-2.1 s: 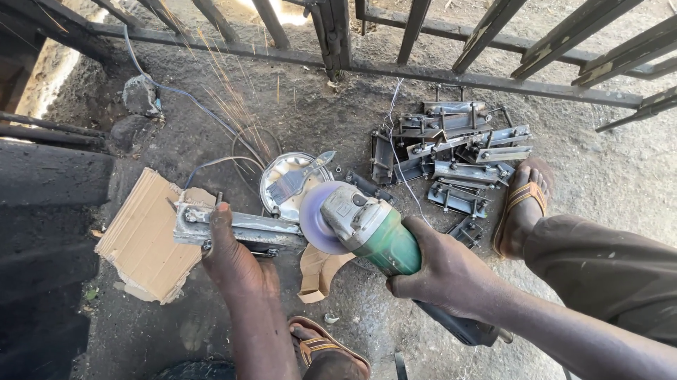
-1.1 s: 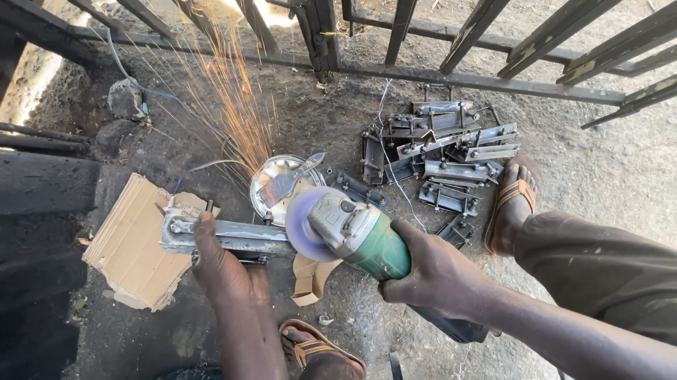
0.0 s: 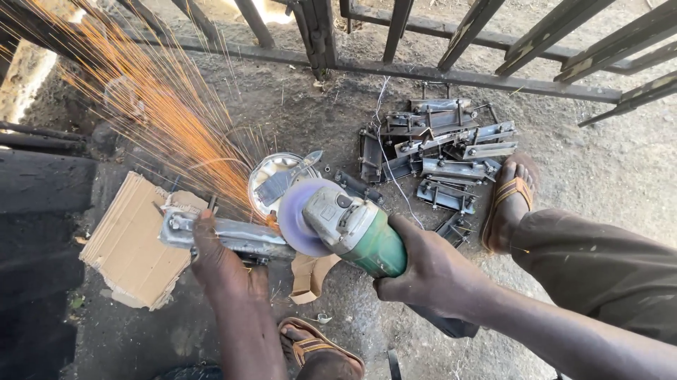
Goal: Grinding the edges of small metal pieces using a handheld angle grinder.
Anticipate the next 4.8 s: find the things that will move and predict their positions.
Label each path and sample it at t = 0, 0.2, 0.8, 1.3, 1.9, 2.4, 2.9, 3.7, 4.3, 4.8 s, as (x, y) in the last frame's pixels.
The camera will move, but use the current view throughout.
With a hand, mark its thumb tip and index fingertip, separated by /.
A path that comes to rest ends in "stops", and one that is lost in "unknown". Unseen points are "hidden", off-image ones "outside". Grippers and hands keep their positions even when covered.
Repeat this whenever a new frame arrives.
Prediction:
green and black angle grinder: (379, 250) (380, 247) (375, 253) (374, 255) (379, 251) (378, 253) (390, 233) (393, 260) (396, 249) (392, 254)
welded metal latch bracket: (227, 236) (222, 235) (214, 237) (211, 239) (203, 239) (224, 241) (232, 232) (228, 225) (262, 213) (262, 212)
left hand: (207, 210)/(214, 215) (201, 213)/(209, 226) (199, 216)/(204, 218) (195, 217)/(202, 222) (180, 218)/(192, 218) (202, 215)/(213, 210) (171, 228)/(203, 195) (159, 225)/(201, 203) (210, 217)/(223, 205) (216, 220)/(211, 197)
right hand: (382, 289)/(384, 248) (381, 289)/(381, 246) (377, 296)/(380, 257) (379, 297)/(380, 257) (378, 291)/(382, 248) (380, 296)/(382, 257) (383, 273)/(387, 225) (375, 279)/(377, 251) (390, 268)/(383, 249) (389, 274)/(380, 255)

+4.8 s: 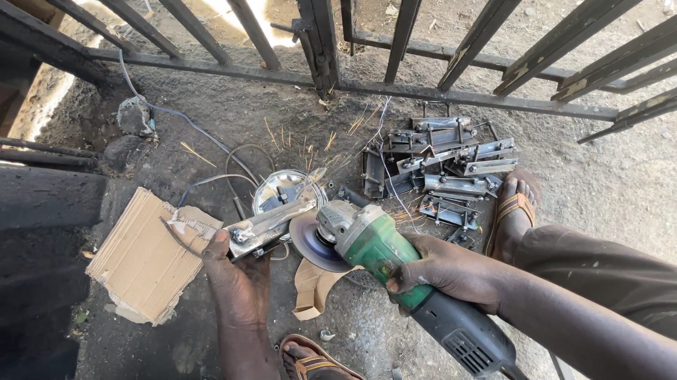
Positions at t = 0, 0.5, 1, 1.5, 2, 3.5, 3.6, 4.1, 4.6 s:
green and black angle grinder: (396, 268) (404, 258) (410, 239) (409, 237) (405, 233) (385, 250) (394, 238) (401, 223) (396, 237)
welded metal latch bracket: (269, 227) (254, 237) (257, 225) (264, 221) (273, 228) (282, 248) (286, 246) (316, 246) (309, 243)
left hand: (224, 234)/(219, 212) (191, 246)/(207, 225) (194, 244)/(179, 214) (204, 231)/(233, 213) (265, 223)/(264, 212) (232, 224)/(271, 208) (235, 224)/(271, 210) (274, 217)/(305, 213) (268, 219)/(289, 204)
right hand: (393, 288)/(383, 269) (395, 278)/(387, 253) (396, 259)/(398, 226) (396, 256)/(399, 237) (392, 258)/(403, 205) (379, 290)/(378, 218) (380, 279)/(381, 216) (390, 254)/(401, 212) (392, 274)/(398, 232)

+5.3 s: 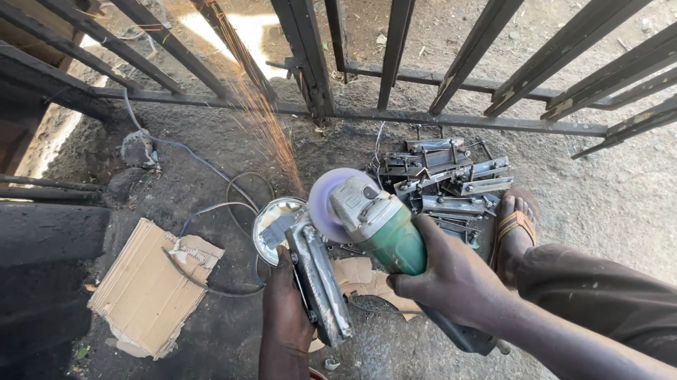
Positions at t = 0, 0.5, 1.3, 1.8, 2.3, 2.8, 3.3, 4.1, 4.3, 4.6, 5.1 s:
green and black angle grinder: (400, 248) (404, 268) (383, 295) (380, 297) (388, 288) (382, 291) (389, 291) (377, 292) (379, 300) (380, 303) (379, 295)
welded metal latch bracket: (317, 281) (285, 251) (274, 252) (264, 264) (280, 272) (285, 282) (289, 279) (293, 300) (288, 302) (281, 287) (290, 297)
left hand: (279, 249)/(308, 240) (244, 256)/(264, 239) (257, 258)/(272, 239) (238, 261)/(257, 241) (247, 257)/(269, 242) (254, 254)/(276, 244) (257, 255)/(280, 245) (255, 258)/(283, 249) (249, 259)/(281, 247) (253, 258)/(272, 260) (256, 257)/(278, 252)
right hand: (392, 284)/(405, 245) (402, 277)/(380, 257) (388, 309)/(372, 309) (389, 321)/(368, 302) (391, 312)/(369, 278) (382, 321)/(359, 285) (389, 322)/(372, 292) (375, 336)/(360, 276) (383, 344)/(370, 292) (386, 347)/(368, 294) (385, 339)/(367, 288)

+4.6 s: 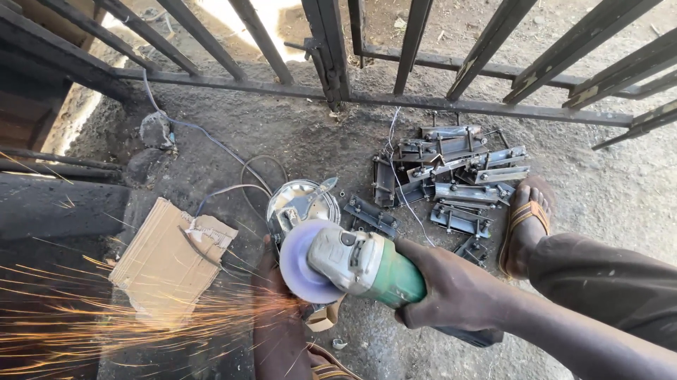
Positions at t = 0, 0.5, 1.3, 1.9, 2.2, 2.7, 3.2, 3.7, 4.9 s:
green and black angle grinder: (394, 279) (393, 271) (384, 275) (372, 298) (346, 360) (341, 371) (330, 355) (367, 329) (467, 205)
welded metal latch bracket: (294, 264) (303, 275) (296, 280) (270, 329) outside outside hidden hidden hidden
left hand: (268, 235)/(286, 238) (270, 234)/(292, 230) (262, 238)/(290, 229) (216, 322)/(248, 308) (200, 379)/(225, 354) outside outside (341, 328)/(334, 326) (368, 225)/(362, 240)
right hand: (398, 320)/(381, 270) (398, 312)/(381, 264) (386, 320)/(368, 255) (357, 273)/(348, 293) (318, 341)/(321, 348) (313, 359)/(315, 357) (305, 345)/(313, 347) (346, 328)/(349, 310) (439, 193)/(432, 229)

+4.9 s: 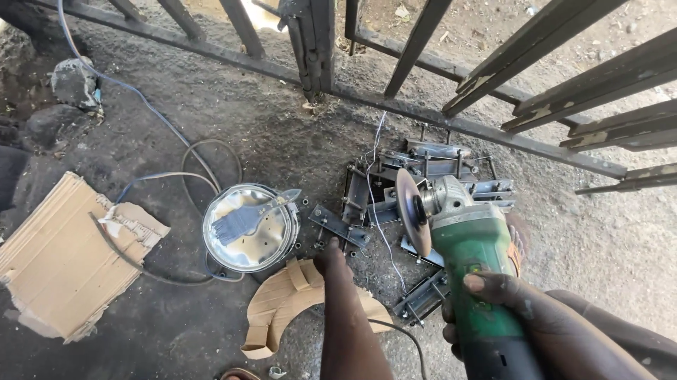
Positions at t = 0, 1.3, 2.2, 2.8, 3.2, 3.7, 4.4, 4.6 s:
green and black angle grinder: (481, 285) (477, 342) (437, 374) outside outside outside outside outside
welded metal latch bracket: (338, 227) outside (222, 357) (221, 319) (218, 300) (241, 316) (250, 323) (248, 329)
left hand: (336, 239)/(326, 254) outside/(307, 359) (153, 306)/(230, 324) (150, 297)/(206, 260) (178, 286)/(202, 260) (200, 282)/(221, 261) (211, 283)/(234, 263) (214, 287)/(234, 262)
right hand: (448, 264)/(426, 302) (449, 322)/(440, 316) (415, 370)/(415, 348) outside/(361, 351) outside/(348, 354) outside/(347, 341) outside/(351, 352) outside/(349, 358)

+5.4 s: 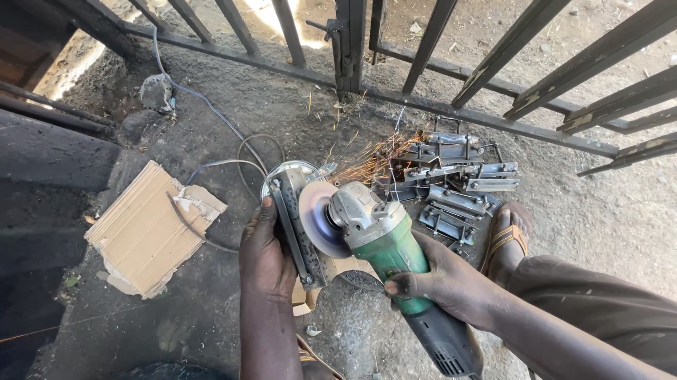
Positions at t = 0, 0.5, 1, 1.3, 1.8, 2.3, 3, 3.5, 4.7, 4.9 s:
green and black angle grinder: (400, 264) (400, 268) (400, 265) (401, 267) (407, 258) (409, 255) (396, 247) (397, 247) (397, 245) (396, 250)
welded metal latch bracket: (297, 229) (294, 227) (295, 231) (295, 232) (298, 238) (294, 236) (308, 251) (308, 250) (312, 250) (306, 249)
left hand: (268, 199)/(279, 188) (267, 201)/(277, 191) (267, 202)/(279, 193) (269, 204)/(281, 192) (276, 205)/(286, 198) (266, 204)/(275, 203) (293, 203)/(303, 207) (287, 213)/(297, 210) (290, 206)/(304, 199) (291, 214)/(299, 199)
right hand: (388, 287)/(378, 251) (390, 289)/(378, 254) (391, 287)/(381, 258) (392, 294)/(377, 256) (398, 277)/(385, 250) (399, 271)/(387, 241) (379, 280)/(386, 238) (386, 278)/(384, 224) (387, 278)/(382, 228) (389, 283)/(382, 235)

